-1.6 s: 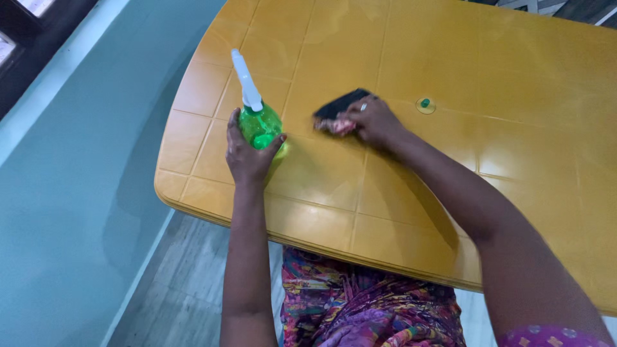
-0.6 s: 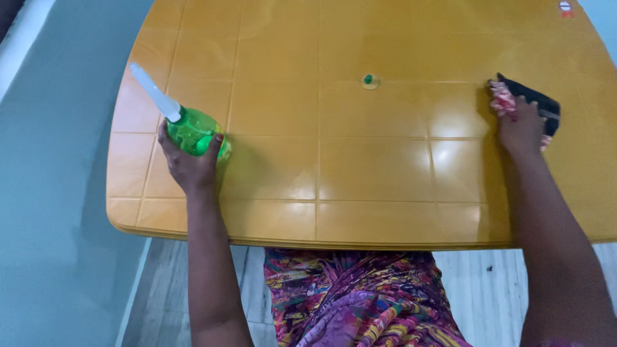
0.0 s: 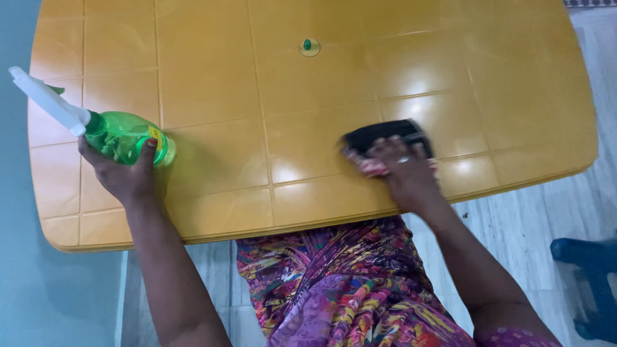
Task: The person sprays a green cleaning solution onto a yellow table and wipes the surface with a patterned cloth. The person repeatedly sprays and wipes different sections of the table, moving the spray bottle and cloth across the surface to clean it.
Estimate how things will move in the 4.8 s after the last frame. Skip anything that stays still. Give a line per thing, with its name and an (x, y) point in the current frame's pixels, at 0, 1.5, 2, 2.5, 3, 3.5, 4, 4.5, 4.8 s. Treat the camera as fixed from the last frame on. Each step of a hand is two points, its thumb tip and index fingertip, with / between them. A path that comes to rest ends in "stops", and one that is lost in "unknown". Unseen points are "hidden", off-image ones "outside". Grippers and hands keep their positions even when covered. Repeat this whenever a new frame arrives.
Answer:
green spray bottle with white nozzle: (111, 133) (128, 138) (132, 151) (110, 151) (90, 144) (103, 145) (64, 163) (87, 169) (86, 161)
black and pink patterned cloth: (388, 147) (314, 198) (422, 44) (221, 184) (168, 44) (186, 61) (167, 123) (229, 175) (265, 206)
left hand: (155, 141)/(85, 133) (171, 146)/(105, 138) (172, 162)/(105, 147) (155, 160)/(85, 154) (132, 147)/(61, 157) (142, 155)/(70, 154) (103, 159)/(38, 181) (87, 169)/(42, 145) (43, 163)/(75, 134)
right hand: (389, 173)/(373, 152) (328, 221)/(309, 204) (404, 57)/(405, 35) (250, 190)/(223, 191) (155, 64)/(147, 43) (194, 81)/(173, 63) (190, 136)/(165, 128) (252, 192)/(225, 188) (295, 215)/(264, 220)

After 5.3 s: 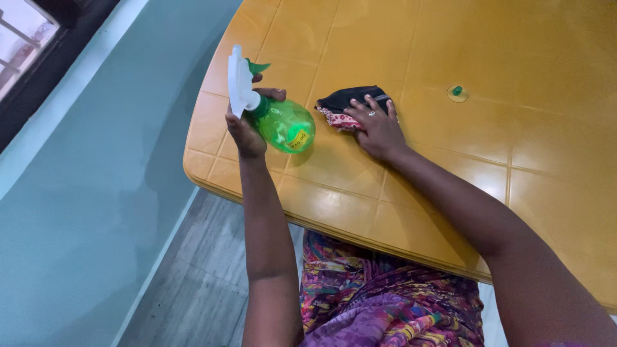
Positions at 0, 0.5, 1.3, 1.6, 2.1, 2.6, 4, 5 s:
green spray bottle with white nozzle: (273, 118) (293, 112) (300, 126) (331, 141) (346, 124) (355, 105) (267, 79) (267, 73)
black and pink patterned cloth: (353, 107) (352, 110) (358, 101) (384, 60) (440, 180) (484, 181) (372, 81) (326, 147)
left hand: (229, 118)/(256, 80) (304, 107)/(250, 77) (313, 107)/(275, 75) (347, 143)/(340, 90) (361, 124)/(363, 74) (370, 96)/(376, 57) (275, 57)/(223, 38) (271, 51)/(217, 34)
right hand: (354, 132)/(347, 111) (349, 133)/(347, 112) (359, 121)/(356, 102) (368, 72)/(374, 54) (449, 207)/(431, 182) (484, 211)/(473, 182) (380, 97)/(364, 79) (329, 169)/(310, 156)

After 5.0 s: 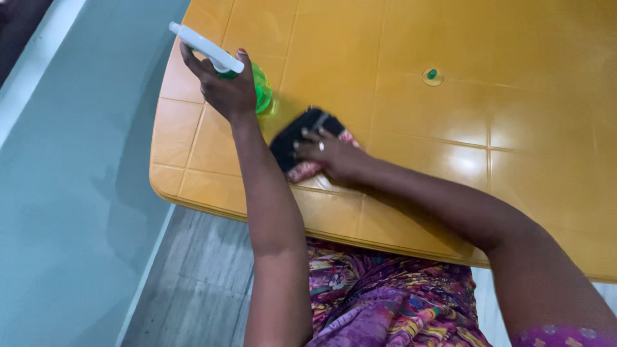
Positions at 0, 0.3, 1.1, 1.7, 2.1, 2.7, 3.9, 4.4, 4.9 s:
green spray bottle with white nozzle: (239, 77) (253, 67) (334, 92) (367, 113) (363, 116) (357, 111) (325, 98) (320, 99) (234, 125)
black and pink patterned cloth: (312, 145) (471, 171) (452, 188) (469, 159) (610, 111) (458, 11) (596, 201) (465, 216) outside
left hand: (240, 53)/(178, 42) (255, 42)/(201, 24) (345, 84)/(340, 73) (383, 119)/(360, 56) (381, 121)/(358, 56) (373, 119)/(357, 62) (334, 102)/(323, 50) (330, 105)/(310, 52) (247, 101)/(251, 96)
right hand: (318, 166)/(297, 156) (491, 203)/(467, 180) (452, 221)/(450, 195) (443, 198)/(455, 161) (595, 130)/(615, 108) (452, 28)/(456, 8) (581, 232)/(596, 206) (460, 247)/(470, 225) outside

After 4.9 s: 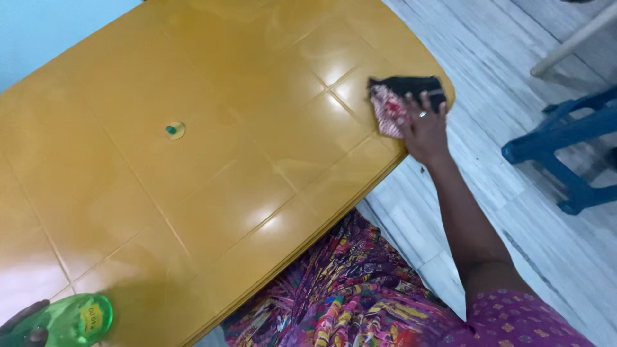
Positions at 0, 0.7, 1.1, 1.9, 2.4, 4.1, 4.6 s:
green spray bottle with white nozzle: (66, 322) (59, 302) (53, 314) (54, 312) (55, 316) (97, 222) (4, 282)
black and pink patterned cloth: (406, 103) (282, 77) (206, 228) (117, 106) (179, 106) (288, 13) (209, 253)
left hand: (56, 292)/(62, 279) (75, 294)/(40, 280) (64, 308)/outside (72, 303)/(39, 288) (74, 305)/(36, 288) (119, 217)/(57, 185) (23, 265)/outside
right hand: (398, 120)/(404, 97) (274, 101)/(272, 78) (229, 248)/(204, 235) (134, 117)/(135, 115) (193, 95)/(192, 94) (281, 20)/(289, 11) (244, 264)/(209, 270)

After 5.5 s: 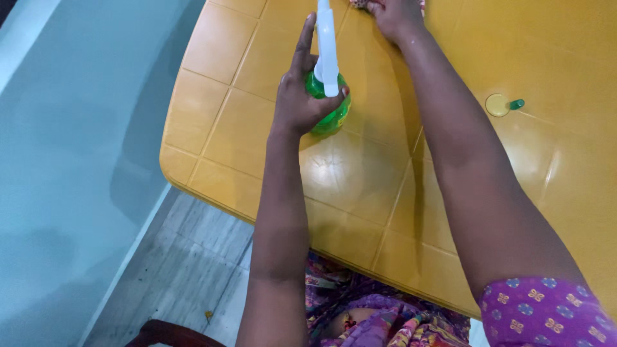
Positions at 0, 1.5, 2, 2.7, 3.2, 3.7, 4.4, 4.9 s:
green spray bottle with white nozzle: (328, 87) (223, 171) (302, 156) (419, 198) (415, 195) (435, 194) (441, 192) (447, 194)
black and pink patterned cloth: (384, 4) (366, 222) (313, 205) (542, 258) (536, 259) (561, 254) outside (563, 261)
left hand: (342, 91)/(306, 17) (253, 167)/(182, 119) (325, 160)/(279, 103) (436, 212)/(423, 139) (432, 201)/(414, 142) (453, 202)/(431, 135) (459, 202)/(442, 140) (467, 205)/(455, 159)
right hand: (357, 3)/outside (377, 255)/(360, 246) (312, 246)/(305, 226) (529, 288)/(521, 268) (499, 282)/(514, 253) (517, 264)/(540, 245) outside (529, 280)/(547, 258)

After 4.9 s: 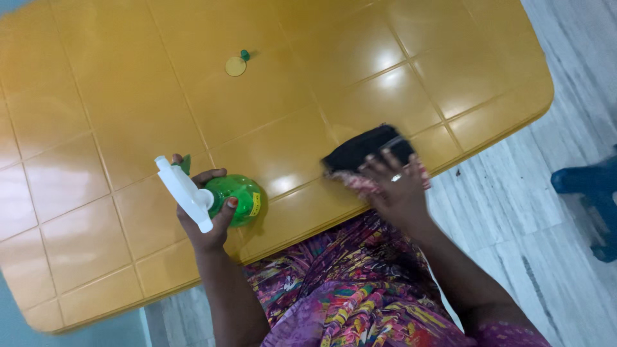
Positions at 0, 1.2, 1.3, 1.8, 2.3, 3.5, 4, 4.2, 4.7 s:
green spray bottle with white nozzle: (218, 200) (222, 201) (223, 198) (283, 201) (329, 189) (192, 221) (193, 215) (194, 217) (189, 225)
black and pink patterned cloth: (374, 162) (454, 93) (451, 118) (423, 146) (465, 128) (292, 94) (238, 161) (277, 100) (483, 89)
left hand: (237, 196)/(205, 168) (235, 198)/(190, 161) (236, 195)/(187, 158) (301, 202)/(255, 154) (351, 204)/(310, 141) (210, 224)/(155, 184) (213, 217)/(160, 175) (212, 219)/(160, 178) (211, 225)/(176, 194)
right hand: (367, 193)/(364, 168) (437, 115)/(442, 92) (426, 138)/(435, 117) (416, 175)/(420, 158) (443, 153)/(455, 137) (296, 119)/(281, 101) (248, 193)/(229, 176) (286, 126)/(272, 115) (462, 103)/(478, 84)

